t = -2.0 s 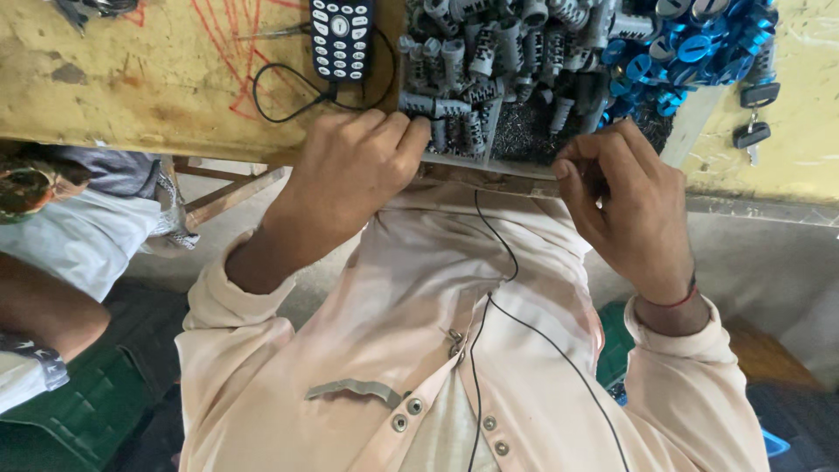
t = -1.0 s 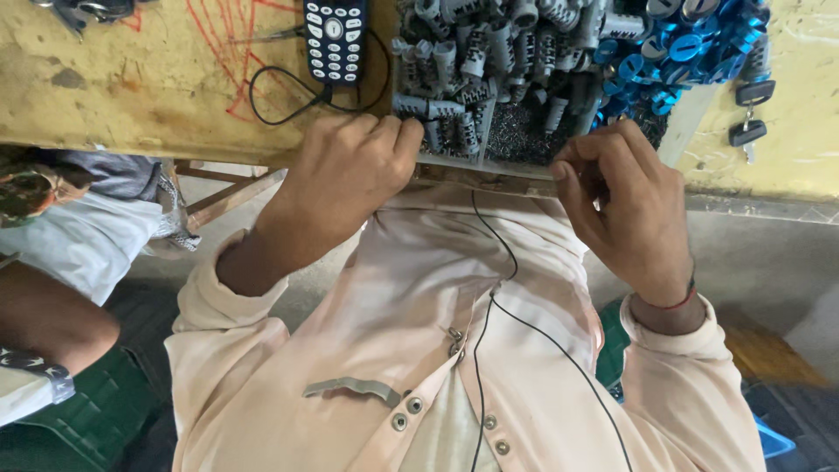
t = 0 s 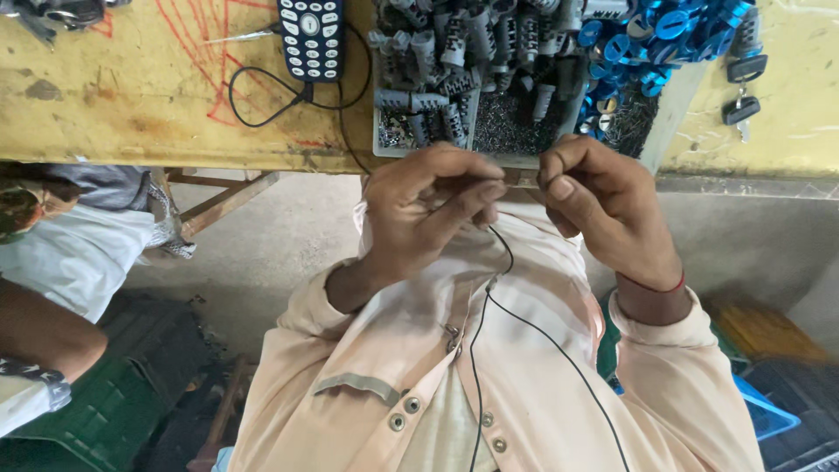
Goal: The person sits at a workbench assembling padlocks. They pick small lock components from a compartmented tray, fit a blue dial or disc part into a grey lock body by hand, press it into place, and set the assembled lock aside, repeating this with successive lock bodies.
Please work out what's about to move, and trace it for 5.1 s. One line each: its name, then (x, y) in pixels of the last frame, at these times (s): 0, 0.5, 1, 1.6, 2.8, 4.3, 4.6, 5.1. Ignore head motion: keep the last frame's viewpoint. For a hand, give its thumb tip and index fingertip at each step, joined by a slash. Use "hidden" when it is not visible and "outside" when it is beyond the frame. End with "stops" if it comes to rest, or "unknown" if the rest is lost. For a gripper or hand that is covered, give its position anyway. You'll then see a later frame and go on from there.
grey slotted lock cylinder: (543, 101) (543, 101) (543, 101) (543, 101) (543, 101) (536, 197) (545, 194) (530, 217)
left hand: (488, 189)/(488, 175) (536, 194)/(556, 175) (544, 204)/(550, 185) (557, 219)/(563, 207) (538, 208)/(544, 191) (520, 205)/(511, 201) (531, 213)/(525, 185) (515, 219)/(522, 205)
right hand: (556, 180)/(550, 182) (562, 189)/(552, 185) (562, 184)/(577, 160) (628, 151)/(634, 142) (554, 211)/(569, 201) (550, 195)/(540, 177) (551, 202)/(550, 173) (532, 223)/(550, 207)

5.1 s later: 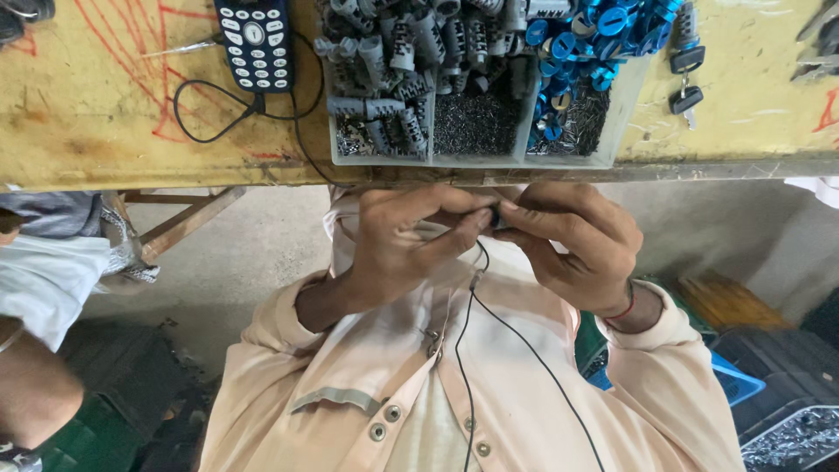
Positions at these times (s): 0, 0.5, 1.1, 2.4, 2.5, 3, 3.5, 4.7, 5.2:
pair of black-headed keys on a ring with a grey lock cylinder: (687, 67) (687, 67) (687, 67) (687, 67) (687, 67) (687, 67) (687, 67) (524, 182) (496, 214)
grey slotted lock cylinder: (496, 216) (497, 216) (492, 208) hidden hidden (510, 210) (508, 230) (494, 218) (511, 277)
blue round lock cap: hidden hidden hidden hidden (600, 118) (521, 211) (522, 232) (506, 217) (515, 262)
left hand: (481, 220)/(486, 205) (476, 218)/(470, 215) (474, 207)/(462, 208) (494, 228)/(506, 209) (496, 230)/(509, 209) (498, 225)/(493, 221) (512, 243)/(525, 211) (501, 223)/(503, 194) (490, 262)/(486, 237)
right hand: (498, 222)/(513, 206) (496, 222)/(515, 203) (492, 209)/(512, 196) (580, 115)/(593, 110) (592, 133)/(598, 119) (538, 216)/(534, 192) (597, 192)/(602, 150) (519, 227)/(567, 205) (504, 296)/(507, 238)

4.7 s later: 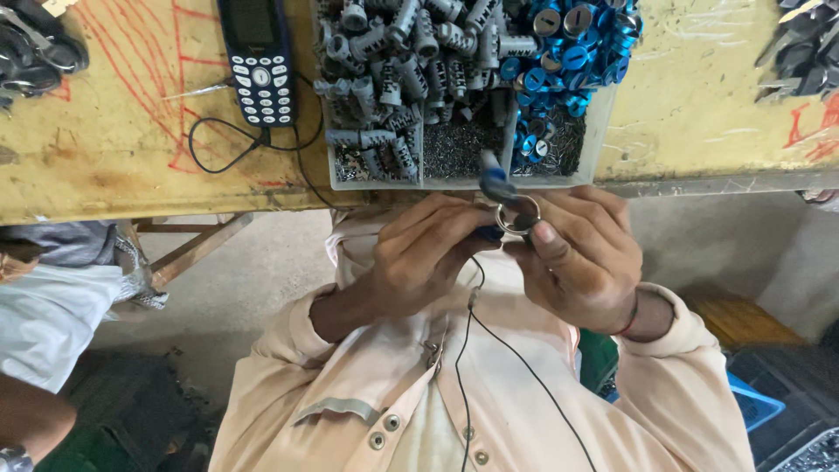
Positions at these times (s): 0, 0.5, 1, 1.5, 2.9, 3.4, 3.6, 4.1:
pair of black-headed keys on a ring with a grey lock cylinder: (506, 201) (480, 231) hidden hidden hidden hidden hidden hidden
grey slotted lock cylinder: (481, 235) (498, 290) hidden hidden hidden hidden hidden hidden
blue round lock cap: (492, 233) (500, 275) hidden hidden hidden hidden hidden hidden
left hand: (488, 239)/(487, 211) (479, 276)/(474, 253) (373, 189)/(378, 167) (351, 191)/(366, 160) (330, 201)/(338, 181) (349, 194)/(346, 182) (337, 198)/(346, 173) (345, 205)/(348, 186)
right hand: (506, 243)/(543, 220) (493, 307)/(489, 251) (486, 176)/(497, 171) (467, 164)/(481, 153) (470, 172)/(477, 163) stops

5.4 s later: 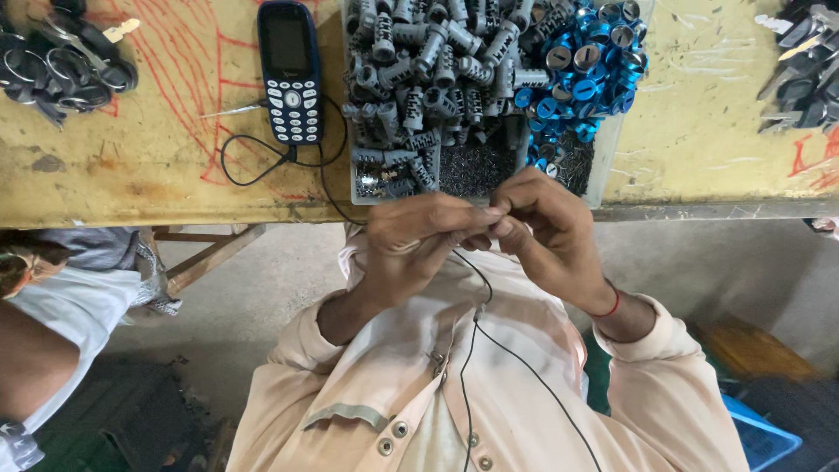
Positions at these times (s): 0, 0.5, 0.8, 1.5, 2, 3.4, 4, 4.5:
left hand: (479, 226)/(491, 208) (478, 243)/(483, 231) (480, 249)/(481, 238) (485, 238)/(487, 228) (492, 247)/(495, 236) (496, 243)/(500, 230) (498, 255)/(502, 241) (495, 253)/(500, 240)
right hand: (498, 223)/(498, 214) (498, 237)/(496, 196) (500, 241)/(498, 212) (577, 185)/(589, 176) (564, 186)/(572, 178) (518, 250)/(517, 242) (518, 258)/(520, 249) (516, 258)/(521, 251)

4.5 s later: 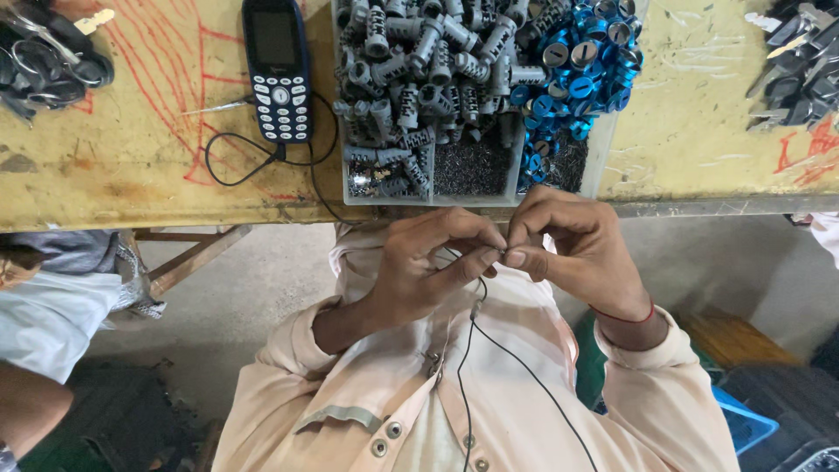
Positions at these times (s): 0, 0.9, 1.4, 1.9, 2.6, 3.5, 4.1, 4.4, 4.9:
grey slotted lock cylinder: hidden hidden hidden hidden (494, 216) (488, 227) (503, 243) (511, 248) (515, 251)
left hand: (491, 253)/(496, 240) (488, 259)/(494, 252) (491, 268)/(496, 265) (481, 262)/(489, 259) (467, 229)/(472, 225) (480, 235)/(473, 233) (497, 253)/(497, 228) (500, 262)/(503, 241) (509, 263)/(512, 247)
right hand: (512, 258)/(517, 251) (503, 259)/(514, 254) (510, 279)/(515, 256) (509, 190)/(517, 176) (500, 231)/(495, 192) (516, 225)/(492, 210) (501, 243)/(512, 210) (569, 161)/(575, 152) (588, 161)/(589, 150)

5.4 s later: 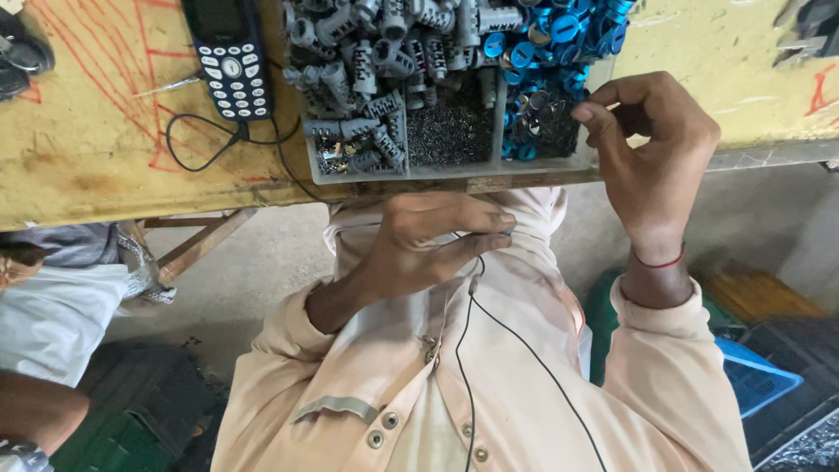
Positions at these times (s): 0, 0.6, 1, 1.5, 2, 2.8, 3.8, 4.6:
grey slotted lock cylinder: (503, 231) (505, 235) (499, 204) (496, 246) (483, 226) (489, 208) hidden hidden
blue round lock cap: hidden (580, 112) (547, 205) (504, 248) (496, 229) (500, 207) hidden hidden
left hand: (498, 243)/(501, 227) (498, 246)/(500, 232) (483, 232)/(493, 218) (502, 266)/(524, 222) (492, 236)/(501, 209) (498, 232)/(503, 191) (329, 178)/(334, 165) (329, 166)/(321, 152)
right hand: (588, 102)/(602, 106) (592, 125)/(591, 92) (566, 194)/(553, 192) (517, 250)/(520, 189) outside (506, 218)/(513, 187) (466, 155)/(473, 136) (486, 153)/(484, 138)

